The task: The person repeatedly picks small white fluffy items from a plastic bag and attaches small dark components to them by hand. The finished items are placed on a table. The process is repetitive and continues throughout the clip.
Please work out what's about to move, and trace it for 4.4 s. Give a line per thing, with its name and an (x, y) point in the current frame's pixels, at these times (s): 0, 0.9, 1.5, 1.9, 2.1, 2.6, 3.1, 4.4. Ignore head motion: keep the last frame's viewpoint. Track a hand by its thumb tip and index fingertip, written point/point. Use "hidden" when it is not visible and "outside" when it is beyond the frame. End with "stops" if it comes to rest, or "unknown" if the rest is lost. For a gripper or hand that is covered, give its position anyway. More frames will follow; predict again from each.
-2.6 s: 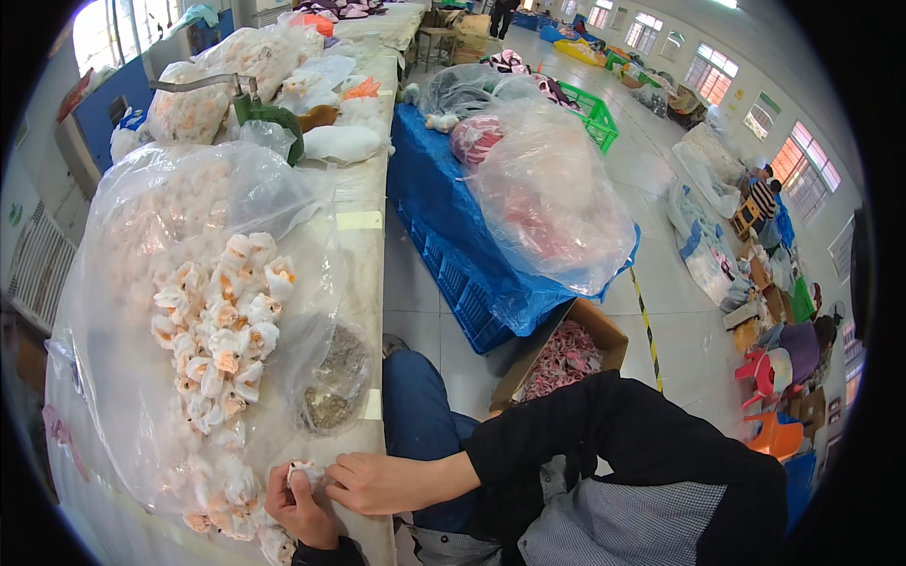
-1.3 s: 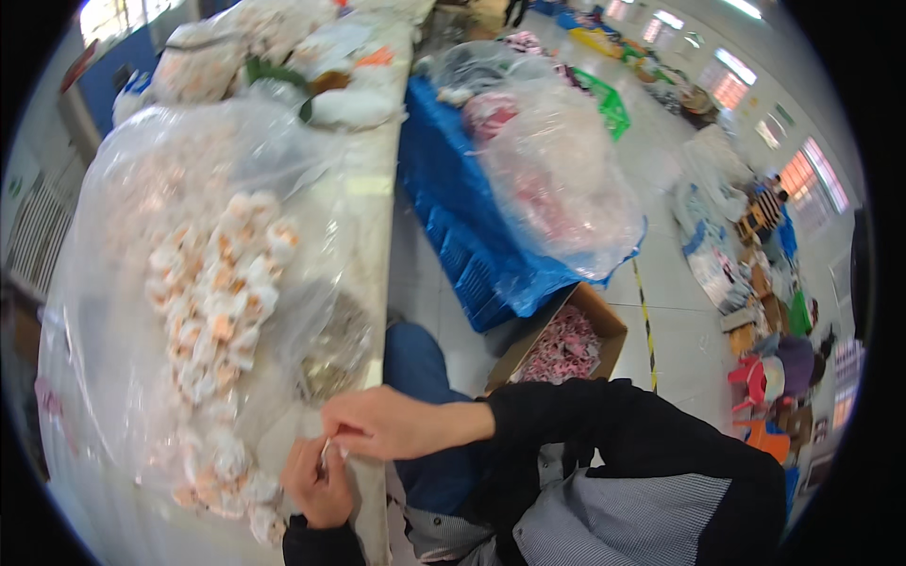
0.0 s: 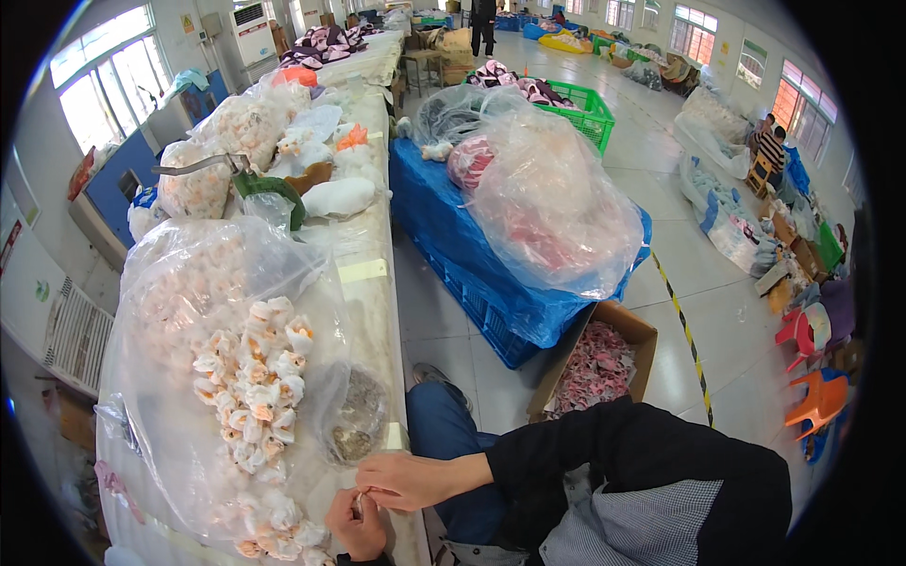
small white and orange plush piece: (360, 501) (236, 419) (246, 422) stops
small white and orange plush piece: (251, 546) (251, 546) (251, 546) (242, 558) (268, 554) (354, 464) (367, 480) (377, 495)
left hand: (365, 492)/(369, 489) (245, 427)/(232, 410) outside (257, 561)/(248, 563) (283, 560)/(272, 561) (363, 482)/(346, 464) (372, 487)/(358, 469) (383, 491)/(381, 488)
right hand: (374, 497)/(375, 491) (371, 490)/(366, 488) (373, 485)/(368, 486) (377, 484)/(369, 485) (383, 504)/(371, 503) (375, 475)/(369, 464) (377, 474)/(378, 466) (380, 479)/(380, 472)

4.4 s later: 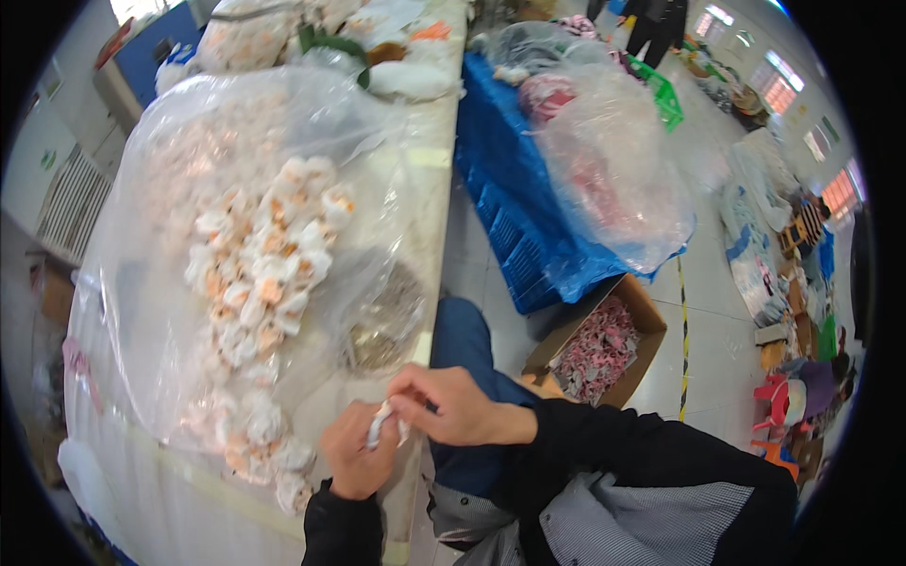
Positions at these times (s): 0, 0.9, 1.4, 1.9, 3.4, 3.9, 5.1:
small white and orange plush piece: (386, 422) (391, 428) (360, 416) (368, 416) (371, 419) (378, 421) (381, 423)
left hand: (390, 416)/(388, 412) (394, 417)/(393, 411) (355, 404)/(358, 406) (362, 404)/(366, 406) (371, 409)/(372, 404) (377, 407)/(378, 405) (383, 415)/(383, 409)
right hand: (392, 402)/(393, 393) (396, 405)/(398, 398) (371, 332)/(367, 325) (374, 370)/(366, 364) (376, 405)/(355, 387) (383, 399)/(383, 389) (386, 408)/(387, 400)

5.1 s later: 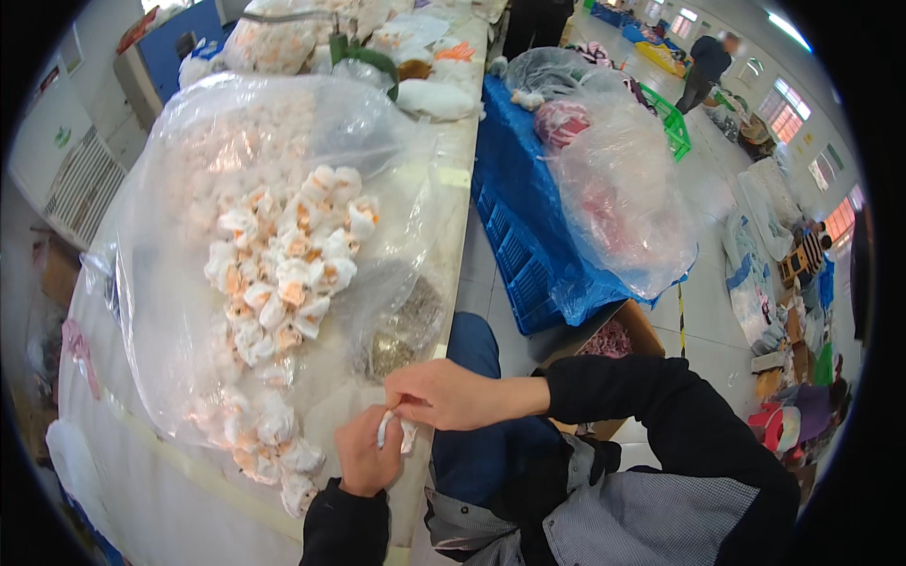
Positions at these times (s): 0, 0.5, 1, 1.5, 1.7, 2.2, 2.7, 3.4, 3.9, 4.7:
small white and orange plush piece: (395, 427) (382, 401) (380, 395) (382, 393) (395, 397) (395, 407) (377, 403) (357, 424) stops
left hand: (395, 420)/(395, 414) (384, 413)/(383, 386) (385, 415)/(371, 396) (392, 414)/(375, 404) (393, 411)/(379, 403) (382, 409)/(369, 399) (383, 413)/(369, 395) (360, 417)/(363, 420) stops
right hand: (400, 413)/(403, 406) (399, 404)/(398, 395) (404, 405)/(403, 388) (404, 402)/(401, 385) (405, 394)/(401, 386) (404, 400)/(406, 391) (401, 413)/(400, 401) (406, 421)/(398, 407) (423, 450)/(399, 429) (433, 458)/(408, 437)

